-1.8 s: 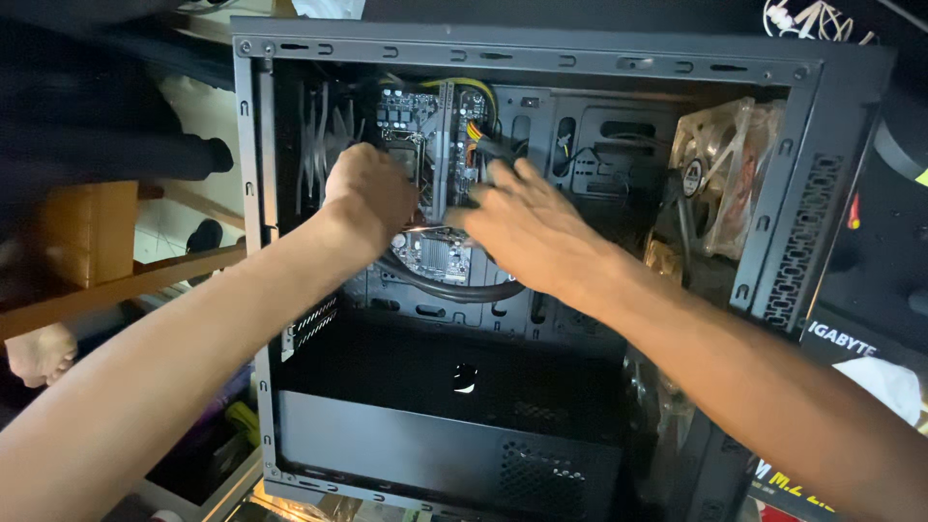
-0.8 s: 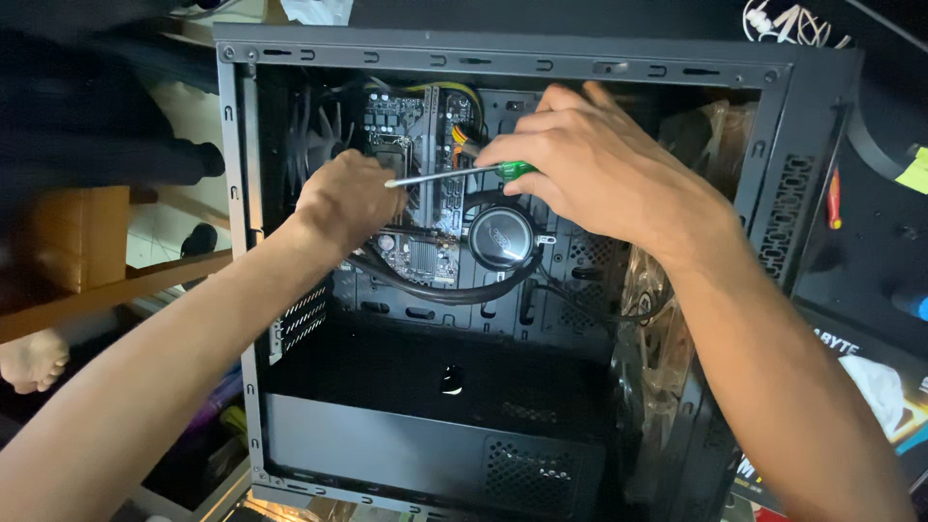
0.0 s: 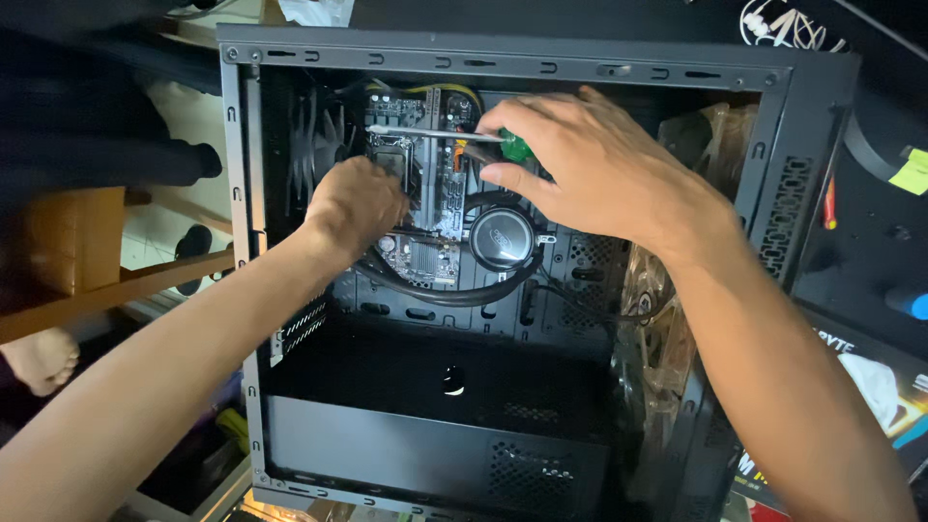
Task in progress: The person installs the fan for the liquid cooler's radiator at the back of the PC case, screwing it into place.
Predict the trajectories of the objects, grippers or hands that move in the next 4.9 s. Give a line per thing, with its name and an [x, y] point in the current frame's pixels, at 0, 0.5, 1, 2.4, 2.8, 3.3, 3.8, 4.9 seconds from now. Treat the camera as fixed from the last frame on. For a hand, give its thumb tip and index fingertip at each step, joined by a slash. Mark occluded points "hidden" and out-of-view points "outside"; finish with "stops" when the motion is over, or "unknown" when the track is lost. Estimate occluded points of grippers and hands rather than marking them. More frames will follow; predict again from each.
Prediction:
green-handled screwdriver: [510, 144] [520, 150] [511, 154] [343, 134] [326, 158] [406, 194] [682, 334] outside
black cooler fan with white blades: [319, 145] [319, 145] [319, 145] [319, 145] [324, 132] [366, 171] [523, 267] [735, 286]
left hand: [361, 237]/[389, 218] [354, 233]/[393, 216] [379, 232]/[390, 222] [328, 151]/[378, 119] [348, 210]/[341, 166] [401, 303]/[413, 284] [450, 488]/[440, 475] [832, 493]/[863, 467]
right hand: [491, 181]/[488, 143] [493, 176]/[505, 155] [486, 180]/[502, 162] [293, 157]/[341, 171] [293, 196]/[335, 182] [343, 225]/[381, 231] [593, 364]/[585, 323] [873, 348]/[864, 336]

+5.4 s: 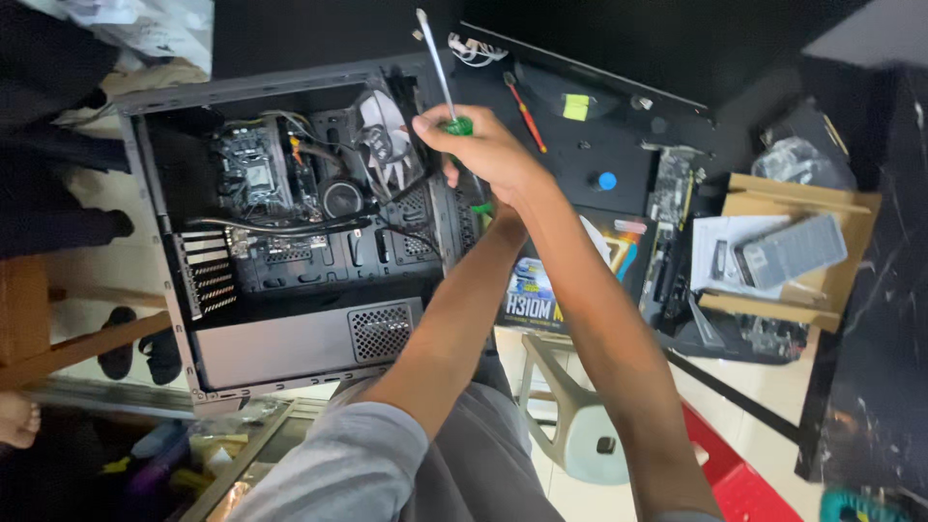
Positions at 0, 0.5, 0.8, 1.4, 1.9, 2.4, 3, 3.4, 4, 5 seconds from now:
green-handled screwdriver: [457, 126] [450, 142] [411, 139] [380, 165] [349, 161] [327, 167] [363, 180] [365, 187] [371, 180] [296, 224]
black cooler fan with white blades: [386, 139] [380, 154] [345, 153] [341, 174] [340, 143] [335, 145] [370, 144] stops
round liquid cooler pump block with hoses: [342, 200] [342, 200] [342, 200] [342, 200] [342, 200] [342, 200] [342, 199] [348, 203] [342, 231] [275, 241]
left hand: [546, 181]/[542, 168] [521, 170]/[539, 157] [506, 254]/[512, 233] [299, 291]/[293, 269] [306, 298]/[316, 284] [291, 303]/[301, 289] [331, 249]/[333, 239] [349, 234]/[353, 234] [348, 272]/[330, 245] [260, 290]/[228, 296]
right hand: [418, 131]/[420, 134] [408, 146]/[410, 145] [369, 151]/[377, 147] [341, 179]/[354, 175] [327, 168]/[340, 161] [318, 176]/[334, 169] [349, 185]/[368, 176] [338, 182]/[357, 177] [350, 192]/[359, 181] [254, 241]/[273, 238]

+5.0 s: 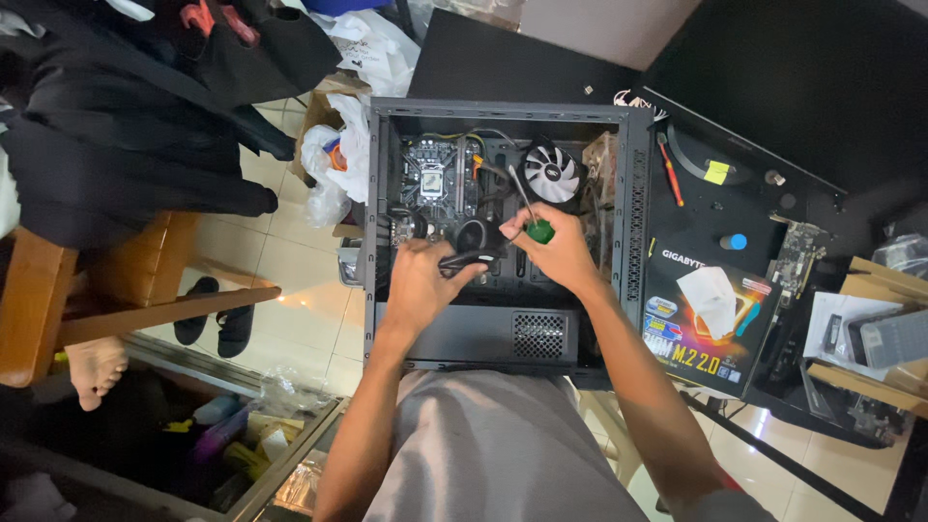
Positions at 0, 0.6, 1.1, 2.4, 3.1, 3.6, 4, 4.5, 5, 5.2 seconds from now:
green-handled screwdriver: [536, 228] [550, 204] [562, 220] [506, 261] stops
round liquid cooler pump block with hoses: [471, 239] [481, 246] [471, 222] [451, 204] [478, 196] [481, 182] [462, 183] [446, 178] stops
left hand: [484, 277]/[454, 277] [497, 280]/[463, 289] [486, 259]/[459, 242] [477, 237]/[456, 238] [500, 247]/[485, 238] [453, 234]/[451, 227] [428, 207]/[435, 145] [451, 192]/[442, 156] [452, 206]/[443, 155] [453, 209]/[446, 157]
right hand: [503, 234]/[514, 236] [521, 203]/[519, 179] [528, 212]/[524, 223] [482, 221]/[493, 211] [498, 218]/[512, 198] [501, 203]/[504, 176] [486, 197]/[488, 159] [473, 183]/[460, 154] [456, 216]/[456, 156] [447, 219]/[445, 154]

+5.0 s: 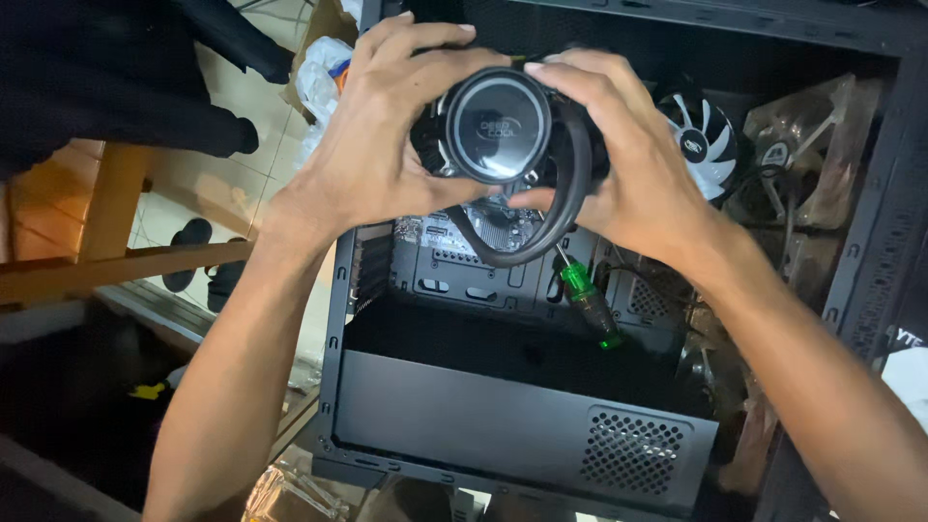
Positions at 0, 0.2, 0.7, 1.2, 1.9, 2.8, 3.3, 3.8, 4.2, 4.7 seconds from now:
round liquid cooler pump block with hoses: [497, 126] [506, 135] [497, 130] [517, 155] [477, 122] [462, 126] [454, 128] [455, 128] [461, 120] [464, 123]
left hand: [506, 190]/[501, 69] [505, 194]/[509, 74] [505, 173]/[501, 55] outside [432, 62]/outside unknown
right hand: [512, 214]/[534, 71] [491, 219]/[508, 65] [482, 194]/[517, 65] [506, 224]/[526, 95] [471, 193]/[486, 87] unknown

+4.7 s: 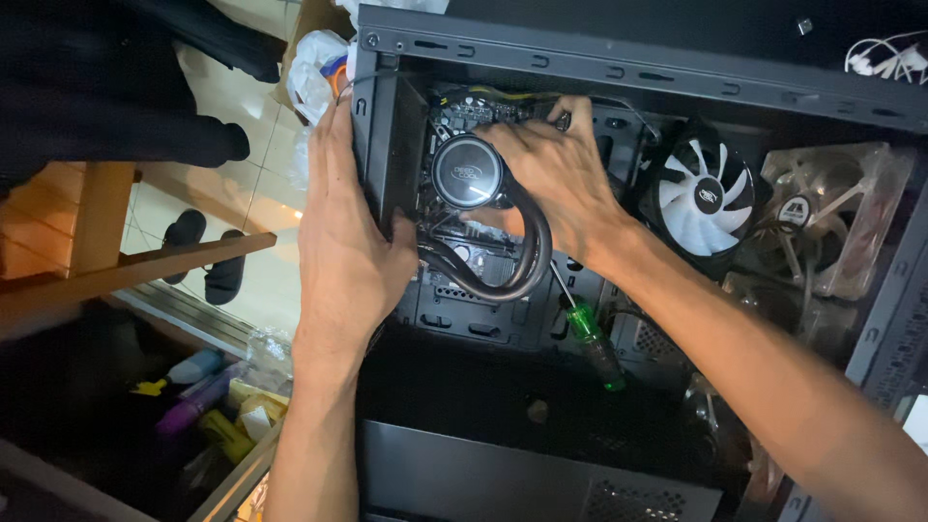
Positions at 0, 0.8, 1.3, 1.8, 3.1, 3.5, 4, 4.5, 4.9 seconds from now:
right hand: [455, 224]/[484, 140] [457, 220]/[479, 145] [448, 220]/[476, 153] [453, 218]/[474, 155] [458, 221]/[470, 155] [464, 220]/[474, 154] [471, 222]/[485, 149] [460, 222]/[492, 161] [478, 224]/[459, 140]

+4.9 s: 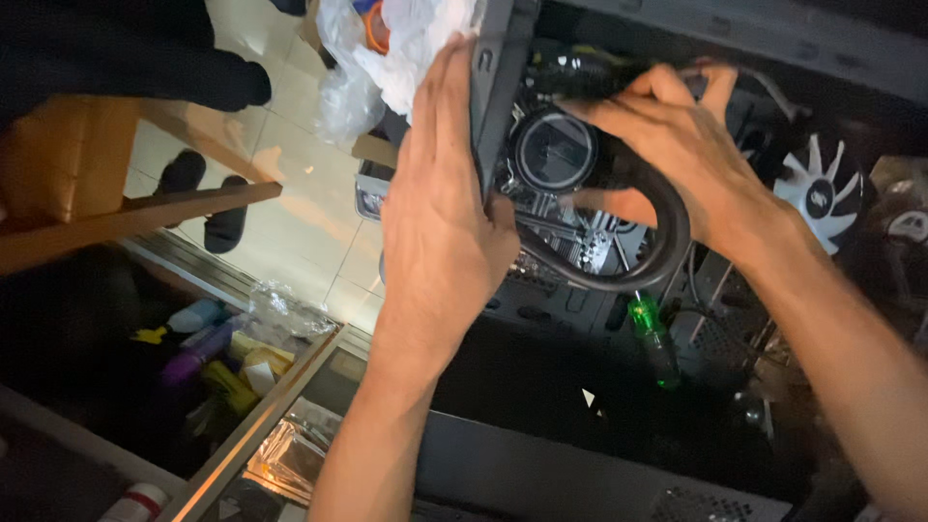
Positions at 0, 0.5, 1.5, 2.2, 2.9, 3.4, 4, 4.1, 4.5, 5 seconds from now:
round liquid cooler pump block with hoses: [554, 151] [566, 141] [560, 144] [564, 151] [566, 145] [596, 140] [622, 153] [628, 154] [624, 162] [627, 162]
left hand: [477, 230]/[469, 52] [481, 228]/[475, 56] [483, 228]/[469, 48] [499, 168]/[446, 80] [436, 124]/[476, 175] [501, 104]/[518, 150] [509, 97]/[530, 142] [475, 104]/[498, 139] [461, 119]/[485, 150] [453, 142]/[479, 170]
right hand: [568, 214]/[561, 114] [569, 202]/[590, 109] [557, 207]/[579, 111] [564, 211]/[581, 119] [572, 209]/[585, 119] [595, 204]/[610, 106] [626, 219]/[645, 109] [631, 223]/[652, 108] [623, 227]/[639, 122] [630, 224]/[645, 121]

